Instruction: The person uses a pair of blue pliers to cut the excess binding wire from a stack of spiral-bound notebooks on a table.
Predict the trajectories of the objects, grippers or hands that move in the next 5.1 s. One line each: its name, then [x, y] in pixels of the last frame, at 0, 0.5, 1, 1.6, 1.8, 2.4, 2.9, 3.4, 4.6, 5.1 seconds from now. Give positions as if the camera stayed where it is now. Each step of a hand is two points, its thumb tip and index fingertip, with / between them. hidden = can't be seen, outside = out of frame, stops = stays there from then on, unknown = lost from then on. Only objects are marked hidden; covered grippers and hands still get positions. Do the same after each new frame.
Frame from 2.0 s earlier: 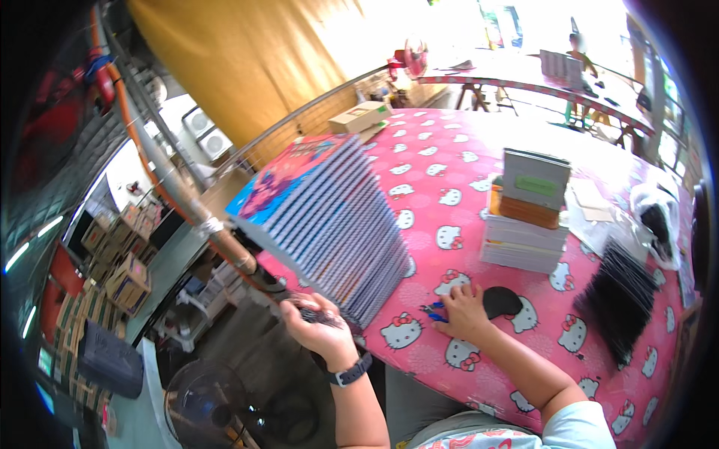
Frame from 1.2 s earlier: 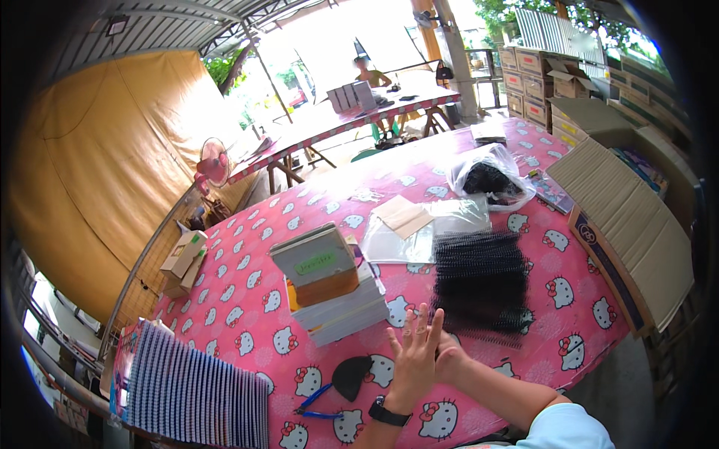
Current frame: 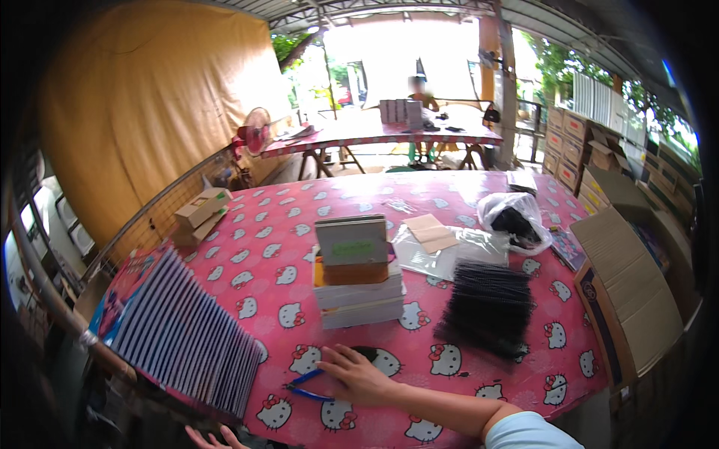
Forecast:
blue-handled pliers: [303, 386] [303, 386] [298, 377] [303, 365] [253, 377] [231, 382] [234, 385] [237, 387] [243, 390] [246, 393]
left hand: [221, 428]/[197, 427] [206, 406]/[181, 399] [197, 395]/[193, 393] [189, 392]/[194, 386] [191, 402]/[202, 399] [189, 398]/[201, 395] [184, 398]/[202, 401] [185, 397]/[203, 398] [205, 403]/[215, 402] [202, 402]/[216, 402]
right hand: [330, 389]/[322, 364] [333, 400]/[322, 363] [303, 381]/[296, 377] [300, 387]/[296, 375] [263, 391]/[256, 372] [244, 394]/[233, 374] [245, 393]/[235, 375] [253, 399]/[243, 381] [256, 400]/[247, 381] [258, 399]/[249, 383]

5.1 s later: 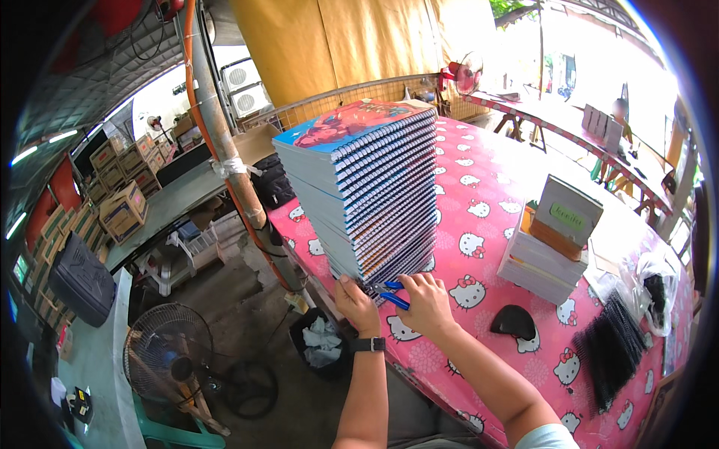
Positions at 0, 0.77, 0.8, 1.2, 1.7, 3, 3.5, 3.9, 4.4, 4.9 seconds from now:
blue-handled pliers: [389, 292] [391, 298] [392, 298] [387, 301] [393, 302] [391, 308] [389, 310] stops
bunch of black wire offcuts: hidden [357, 284] [357, 284] [357, 287] hidden [358, 297] [358, 300] [355, 300] stops
left hand: [343, 277]/[354, 284] [340, 276]/[351, 277] [340, 276]/[351, 276] [335, 277]/[349, 277] [339, 279]/[349, 282] [338, 288]/[353, 297] [336, 289]/[350, 297] [332, 288]/[348, 293] [329, 290]/[347, 297] [327, 287]/[342, 294]
right hand: [401, 304]/[406, 284] [401, 314]/[408, 297] [402, 315]/[408, 297] [397, 316]/[403, 296] [400, 318]/[407, 296] [404, 318]/[410, 302] [403, 323]/[407, 305] stops

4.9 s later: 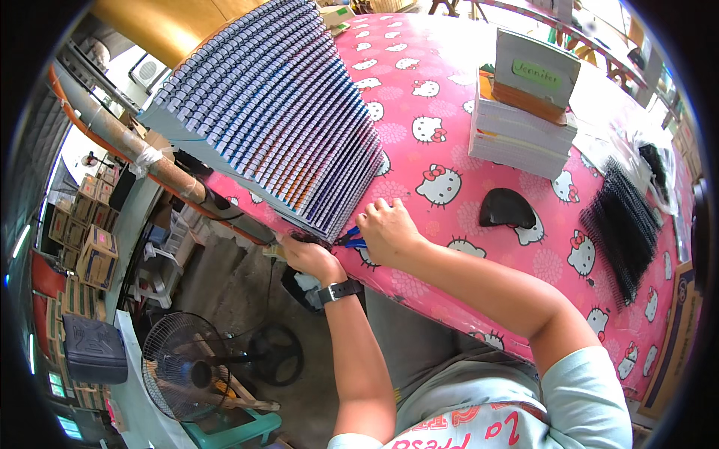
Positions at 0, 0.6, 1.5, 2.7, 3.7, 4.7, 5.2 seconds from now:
blue-handled pliers: [349, 239] [413, 229] [413, 236] stops
bunch of black wire offcuts: [309, 238] [318, 255] hidden hidden hidden hidden hidden
left hand: [277, 234]/[300, 232] [284, 247]/[310, 253] [535, 238]/[541, 227] [513, 228]/[516, 220] [508, 231]/[509, 224] [501, 231]/[502, 223] [512, 228]/[512, 216]
right hand: [375, 243]/[371, 225] [417, 242]/[417, 202] unknown

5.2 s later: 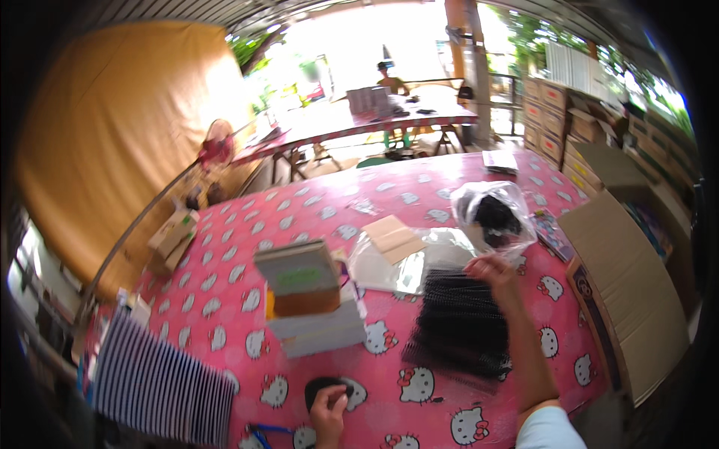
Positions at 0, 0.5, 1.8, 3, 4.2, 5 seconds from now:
blue-handled pliers: [264, 433] [264, 433] [131, 416] [129, 421] [144, 422] [149, 418]
left hand: [346, 397]/[343, 388] outside/[199, 446] [95, 367]/[104, 370] [97, 370]/[108, 376] [97, 373]/[107, 379] [93, 377]/[104, 378]
right hand: [476, 264]/[470, 266] [321, 421]/[311, 398] [173, 419]/[143, 391] [158, 404]/[150, 408] [168, 411]/[167, 412] [183, 433]/[162, 405]

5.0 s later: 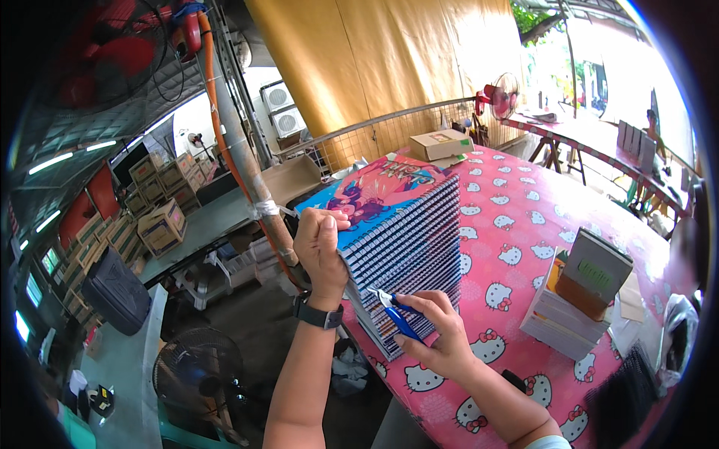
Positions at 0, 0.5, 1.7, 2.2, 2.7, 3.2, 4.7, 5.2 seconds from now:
blue-handled pliers: [397, 312] [385, 317] [391, 319] [387, 313] [381, 309] [399, 318] [390, 322] [393, 320]
right hand: [398, 341]/[401, 299] [394, 334]/[395, 299] [385, 343]/[383, 314] [379, 338]/[379, 309] [381, 320]/[369, 320] [388, 338]/[395, 307] [385, 342]/[392, 306] [393, 339]/[399, 305]

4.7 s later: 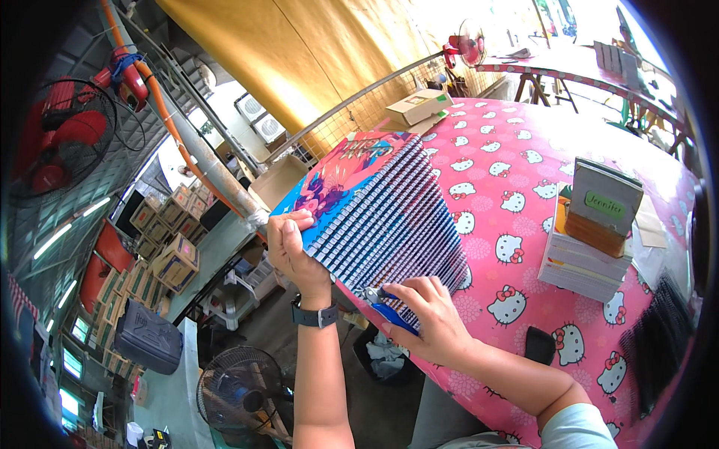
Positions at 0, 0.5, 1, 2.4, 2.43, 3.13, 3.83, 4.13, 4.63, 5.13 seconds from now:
blue-handled pliers: [389, 305] [391, 304] [392, 304] [394, 323] [393, 324] [402, 314] [425, 323] [436, 322] [335, 343] [506, 206]
left hand: [285, 222]/[306, 226] [286, 222]/[304, 224] [250, 218]/[250, 199] [267, 221]/[295, 203] [266, 221]/[294, 203] [269, 221]/[293, 203] [310, 152]/[311, 142] [401, 214]/[405, 191] [418, 260]/[440, 227] [436, 257]/[444, 240]
right hand: [389, 327]/[387, 289] [397, 322]/[392, 287] [398, 321]/[394, 284] [395, 344]/[388, 311] [395, 343]/[390, 309] [406, 326]/[402, 296] [427, 336]/[419, 318] [415, 382]/[398, 320] [362, 353]/[316, 319] [468, 294]/[437, 211]

